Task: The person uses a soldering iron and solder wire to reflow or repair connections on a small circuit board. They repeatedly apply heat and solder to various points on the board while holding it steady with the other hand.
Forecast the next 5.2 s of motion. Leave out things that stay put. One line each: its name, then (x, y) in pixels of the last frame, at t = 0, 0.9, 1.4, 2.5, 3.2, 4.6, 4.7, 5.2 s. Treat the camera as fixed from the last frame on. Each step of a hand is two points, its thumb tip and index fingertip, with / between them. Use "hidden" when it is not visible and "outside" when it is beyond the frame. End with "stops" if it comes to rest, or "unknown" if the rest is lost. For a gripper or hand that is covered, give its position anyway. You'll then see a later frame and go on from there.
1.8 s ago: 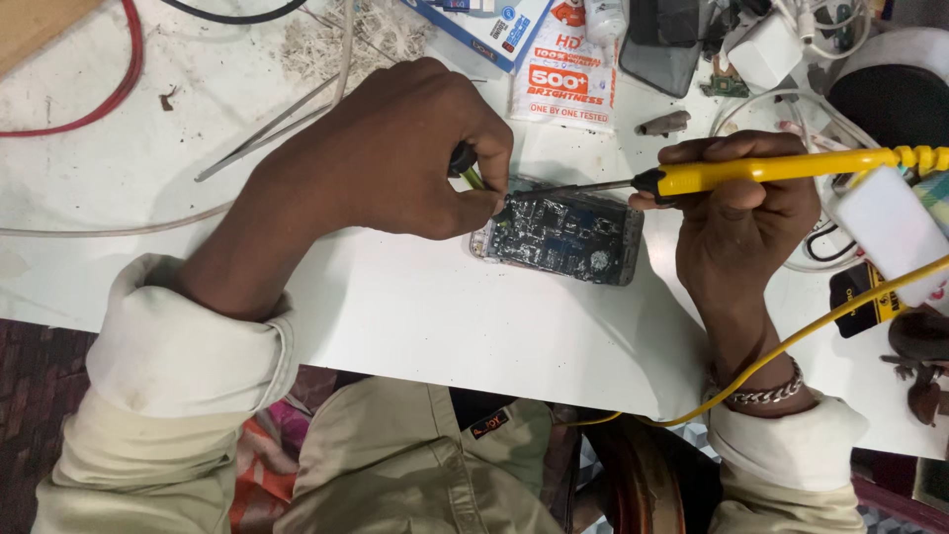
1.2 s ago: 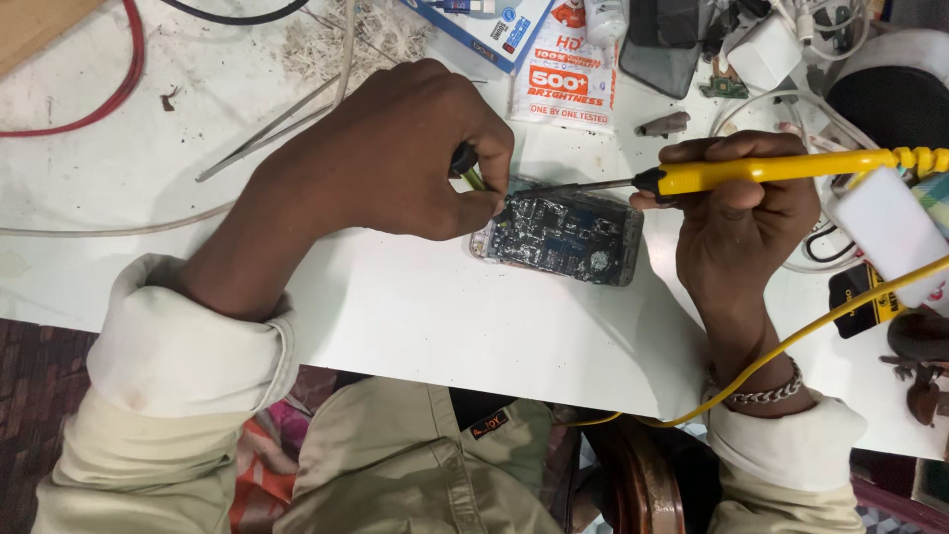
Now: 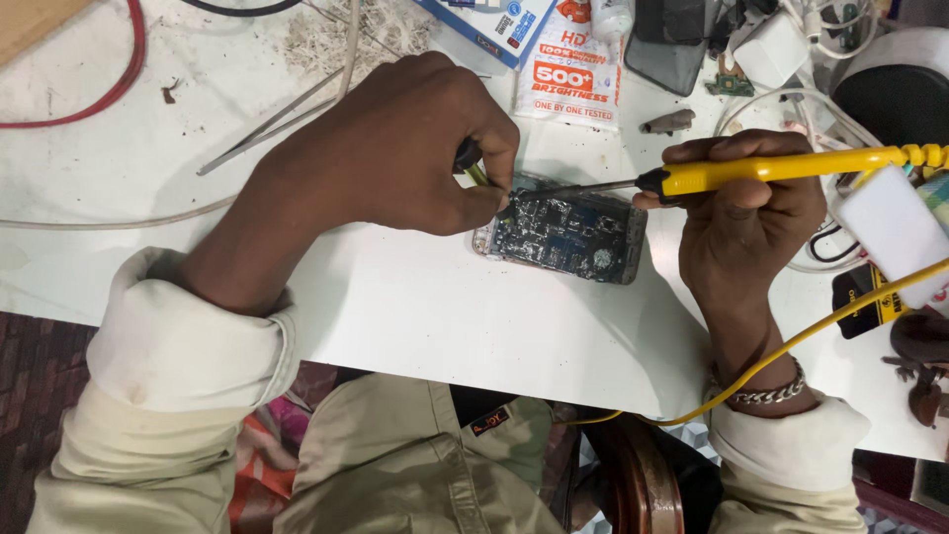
yellow soldering iron: (744, 172) (823, 201) (786, 174) (755, 171) (754, 171) (741, 176) stops
right hand: (755, 197)/(723, 162) (931, 214)/(811, 197) (842, 178)/(770, 158) (773, 190)/(723, 163) (779, 189)/(729, 160) (759, 204)/(715, 164) stops

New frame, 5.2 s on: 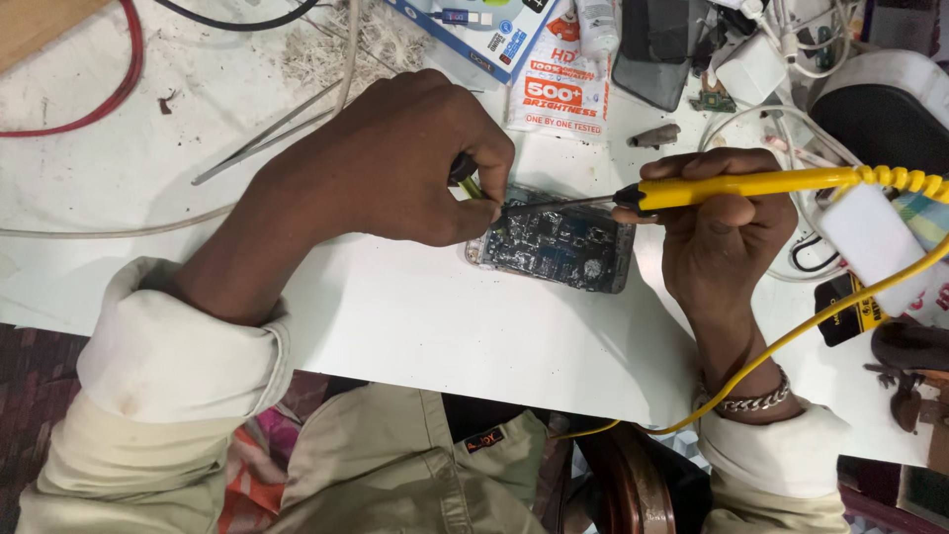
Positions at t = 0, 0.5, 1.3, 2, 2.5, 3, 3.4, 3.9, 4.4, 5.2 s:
yellow soldering iron: (721, 188) (721, 187) (720, 186) (725, 186) (727, 184) (731, 183) stops
right hand: (738, 214)/(695, 179) (739, 212)/(690, 181) (745, 213)/(702, 178) (740, 205)/(716, 171) (743, 195)/(714, 169) (759, 203)/(711, 171) (766, 194)/(719, 168) (782, 193)/(735, 162) (782, 194)/(738, 160) (770, 189)/(728, 169)

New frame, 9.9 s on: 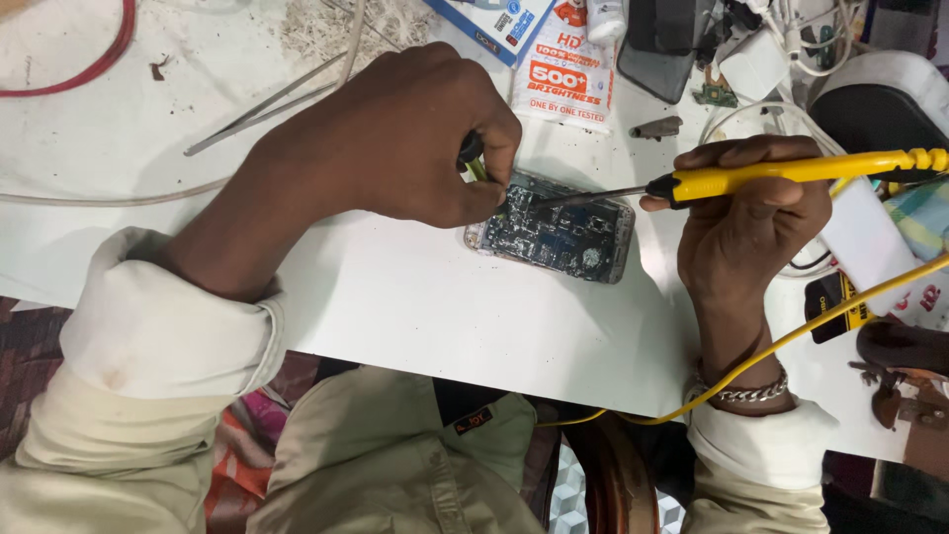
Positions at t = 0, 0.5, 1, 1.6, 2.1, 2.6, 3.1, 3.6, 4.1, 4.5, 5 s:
right hand: (791, 194)/(737, 165) (792, 193)/(739, 164) (790, 189)/(735, 163) (790, 193)/(733, 164) (789, 190)/(734, 167) (781, 176)/(728, 169) (805, 178)/(746, 165) (796, 175)/(739, 163) (786, 178)/(734, 162) stops

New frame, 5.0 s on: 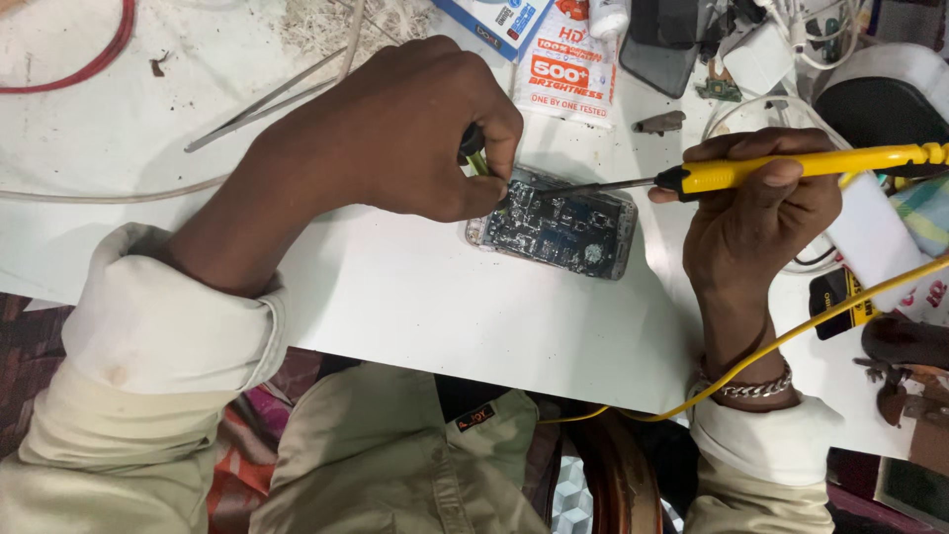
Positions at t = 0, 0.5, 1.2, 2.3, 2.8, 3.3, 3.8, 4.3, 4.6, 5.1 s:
small green and black screwdriver: (473, 150) (475, 150) (474, 150) (476, 149) (477, 149) (478, 151) (481, 154) (483, 155) (483, 156) (509, 167)
left hand: (488, 198)/(483, 178) (484, 198)/(482, 178) (485, 196)/(485, 180) (487, 196)/(488, 178) (488, 197)/(489, 179) (488, 198)/(489, 180) (491, 200)/(488, 183) (492, 201)/(484, 185) (491, 195)/(488, 185) (533, 218)/(515, 202)
right hand: (793, 172)/(744, 157) (808, 162)/(753, 155) (798, 160)/(747, 155) (807, 157)/(755, 152) (829, 164)/(760, 165) (820, 161)/(760, 157) (806, 160)/(746, 161) (800, 154)/(736, 159) (800, 154)/(741, 160) (797, 157)/(727, 165)

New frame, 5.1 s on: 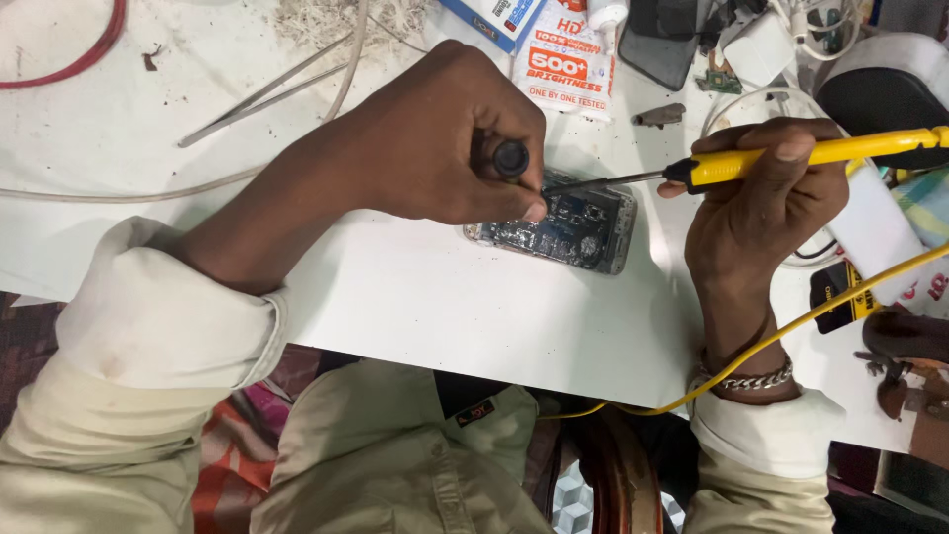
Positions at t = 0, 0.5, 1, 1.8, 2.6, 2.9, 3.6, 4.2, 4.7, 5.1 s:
small green and black screwdriver: (509, 160) (509, 144) (508, 143) (510, 138) (509, 133) (511, 134) (511, 136) (508, 134) (510, 132) (503, 125)
left hand: (533, 212)/(515, 195) (527, 200)/(507, 188) (530, 200)/(501, 186) (540, 202)/(517, 180) (540, 186)/(512, 171) (539, 188)/(514, 174) (542, 187)/(514, 173) (539, 188)/(508, 173) (542, 186)/(513, 168) (540, 181)/(517, 164)
right hand: (802, 149)/(729, 158) (840, 148)/(764, 154) (817, 157)/(757, 156) (805, 156)/(749, 155) (816, 160)/(757, 156) (810, 159)/(756, 152) (806, 147)/(750, 154) (812, 149)/(752, 154) (811, 150)/(753, 154) (819, 150)/(756, 155)

